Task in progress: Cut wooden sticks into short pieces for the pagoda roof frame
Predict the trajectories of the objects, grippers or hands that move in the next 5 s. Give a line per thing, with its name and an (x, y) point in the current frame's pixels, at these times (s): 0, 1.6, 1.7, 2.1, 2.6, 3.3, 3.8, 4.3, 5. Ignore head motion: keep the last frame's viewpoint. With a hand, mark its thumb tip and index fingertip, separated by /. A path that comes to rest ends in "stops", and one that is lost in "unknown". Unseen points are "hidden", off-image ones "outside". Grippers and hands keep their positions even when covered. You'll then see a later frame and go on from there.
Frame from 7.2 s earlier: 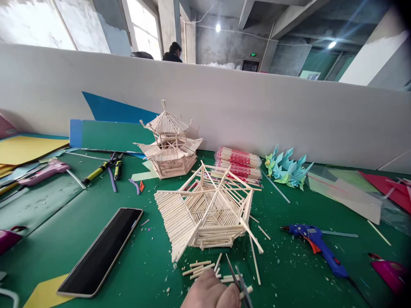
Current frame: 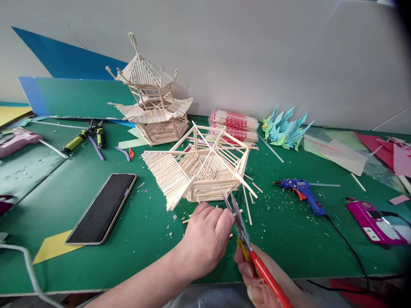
short wooden stick: hidden (227, 210) (226, 211) (235, 236) hidden hidden hidden hidden hidden
left hand: (226, 223)/(230, 232) (224, 212)/(231, 220) (223, 210)/(232, 218) (239, 234)/(244, 240) (202, 233)/(206, 223) (190, 222)/(195, 217) (181, 222)/(190, 215) (191, 224)/(195, 220) (210, 225)/(214, 226)

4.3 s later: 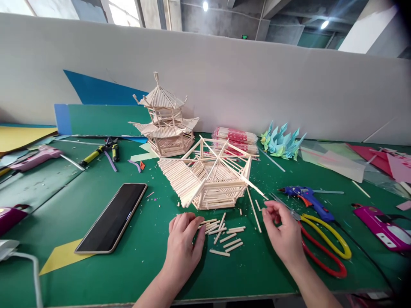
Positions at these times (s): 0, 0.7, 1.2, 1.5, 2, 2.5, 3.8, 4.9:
long wooden stick: (254, 211) (254, 211) (254, 211) (268, 217) (270, 187) (257, 180) (257, 180) (254, 178)
left hand: (202, 227)/(206, 223) (221, 228)/(225, 229) (215, 230)/(215, 237) (214, 230)/(217, 235) (248, 216)/(247, 223) (247, 212)/(245, 217) (236, 210)/(237, 215) (249, 210)/(251, 222)
right hand: (264, 212)/(263, 206) (247, 195)/(256, 199) (262, 201)/(265, 205) (262, 207)/(265, 209) (272, 189)/(269, 191) (259, 189)/(257, 190) (248, 201)/(249, 209) (245, 203)/(246, 211)

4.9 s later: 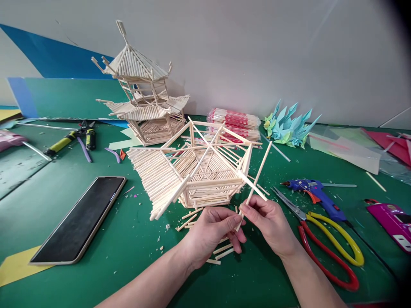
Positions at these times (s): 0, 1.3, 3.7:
long wooden stick: (255, 185) (261, 182) (305, 237)
left hand: (245, 217)/(247, 232) (243, 214)/(247, 225) (223, 276)/(237, 260)

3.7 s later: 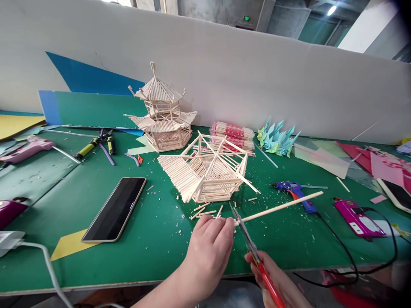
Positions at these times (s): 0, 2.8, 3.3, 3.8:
long wooden stick: (276, 208) (274, 197) (270, 204) (272, 208)
left hand: (231, 232)/(239, 223) (238, 219)/(244, 221) (237, 230)/(243, 242) (240, 229)/(233, 250)

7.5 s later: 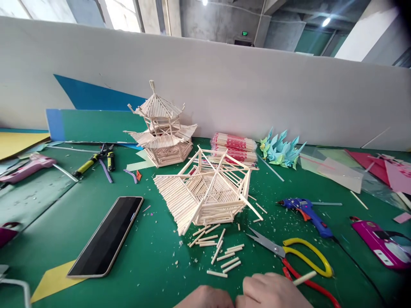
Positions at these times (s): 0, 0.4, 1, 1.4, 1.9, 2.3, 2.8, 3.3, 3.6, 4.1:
long wooden stick: (302, 280) (284, 269) (261, 256) (262, 230) (268, 264) (243, 253) hidden hidden hidden hidden

